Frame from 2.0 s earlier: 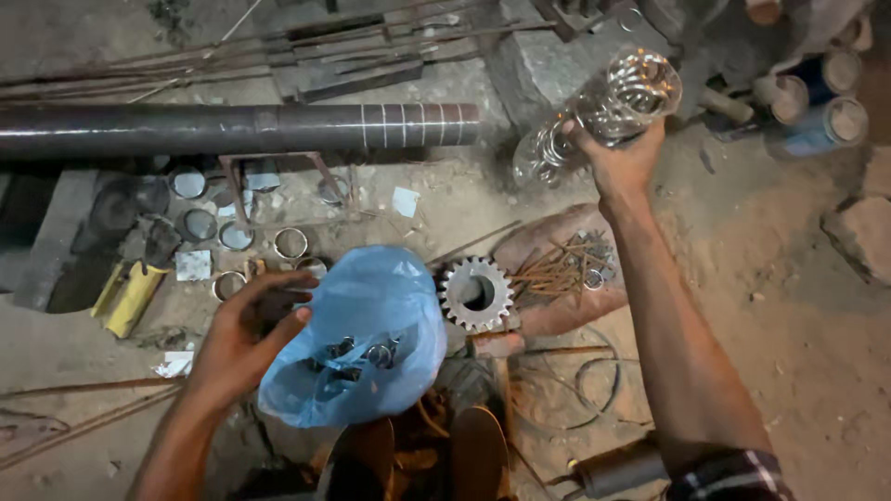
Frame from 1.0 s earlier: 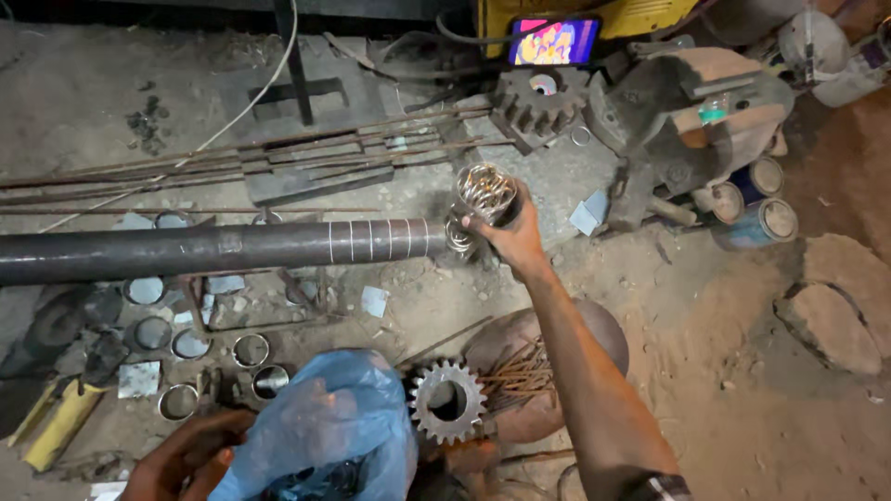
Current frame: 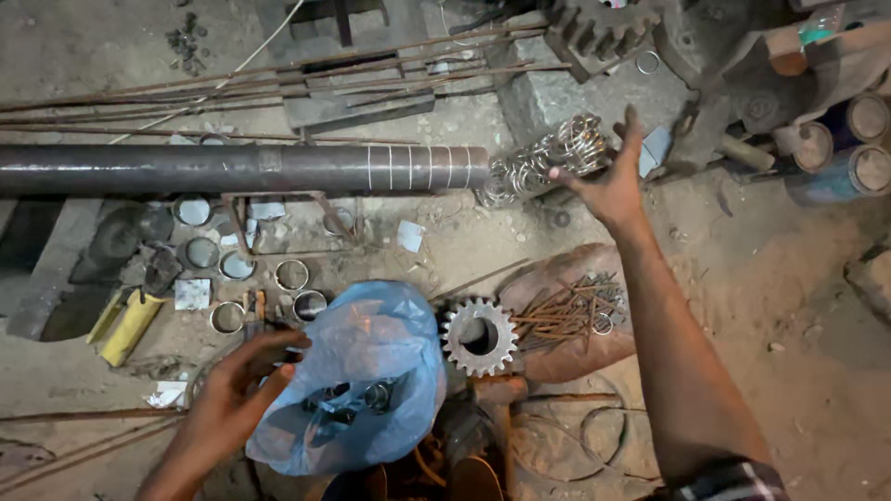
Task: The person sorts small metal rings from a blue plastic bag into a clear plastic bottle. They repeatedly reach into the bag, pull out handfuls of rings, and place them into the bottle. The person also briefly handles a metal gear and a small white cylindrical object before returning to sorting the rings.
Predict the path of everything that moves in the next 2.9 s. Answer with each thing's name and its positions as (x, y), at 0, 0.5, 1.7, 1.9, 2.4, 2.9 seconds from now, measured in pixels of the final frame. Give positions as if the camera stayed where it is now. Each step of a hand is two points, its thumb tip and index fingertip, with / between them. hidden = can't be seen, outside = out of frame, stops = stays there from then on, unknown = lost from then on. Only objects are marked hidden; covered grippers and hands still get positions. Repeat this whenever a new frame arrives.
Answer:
blue plastic bag: (355, 379) (350, 376) (374, 386) (398, 399) (560, 387) (840, 80)
left hand: (292, 369)/(300, 337) (297, 428)/(275, 344) (355, 356)/(365, 356) (381, 367)/(391, 360) (346, 344)/(363, 333) (242, 321)/(273, 312)
right hand: (555, 176)/(633, 110) (570, 199)/(635, 137) (381, 425)/(392, 368) (373, 398)/(391, 348) (534, 366)/(554, 332) (823, 48)/(884, 31)

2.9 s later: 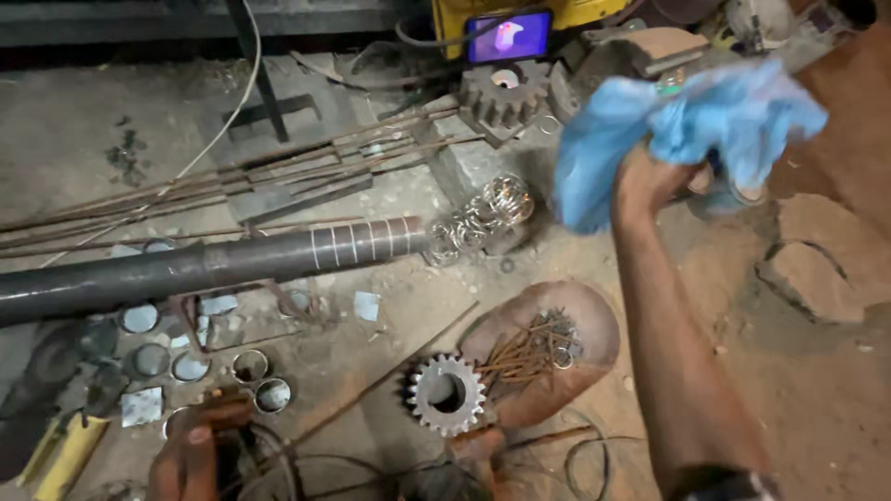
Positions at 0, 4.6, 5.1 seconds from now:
blue plastic bag: (675, 132) (604, 146) (604, 146)
small metal ring: (550, 125) (574, 85) (533, 205)
left hand: (195, 426)/(229, 410) (283, 483)/(289, 480) (306, 485)/(314, 477)
right hand: (655, 111)/(693, 95) (603, 54)/(599, 54) (528, 198)/(523, 180)

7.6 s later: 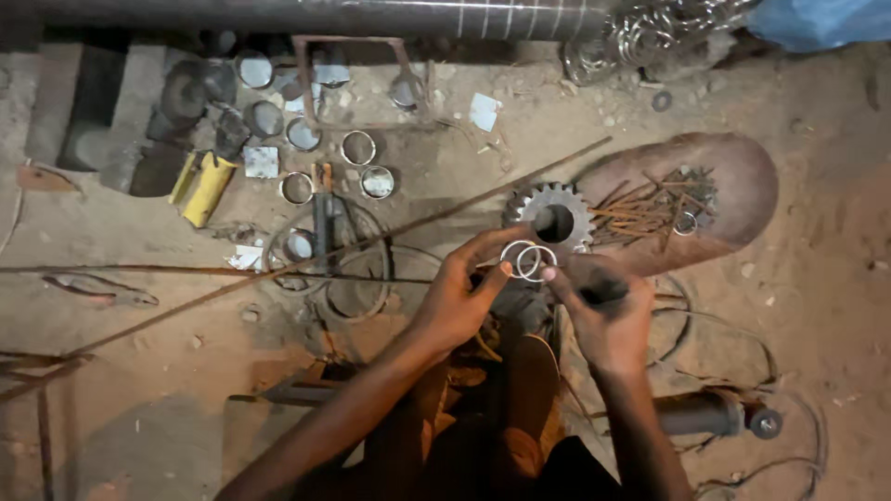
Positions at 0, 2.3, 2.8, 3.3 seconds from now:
small metal ring: (536, 263) outside outside hidden
small metal ring: (519, 259) outside outside hidden
left hand: (513, 265)/(527, 235) outside outside outside

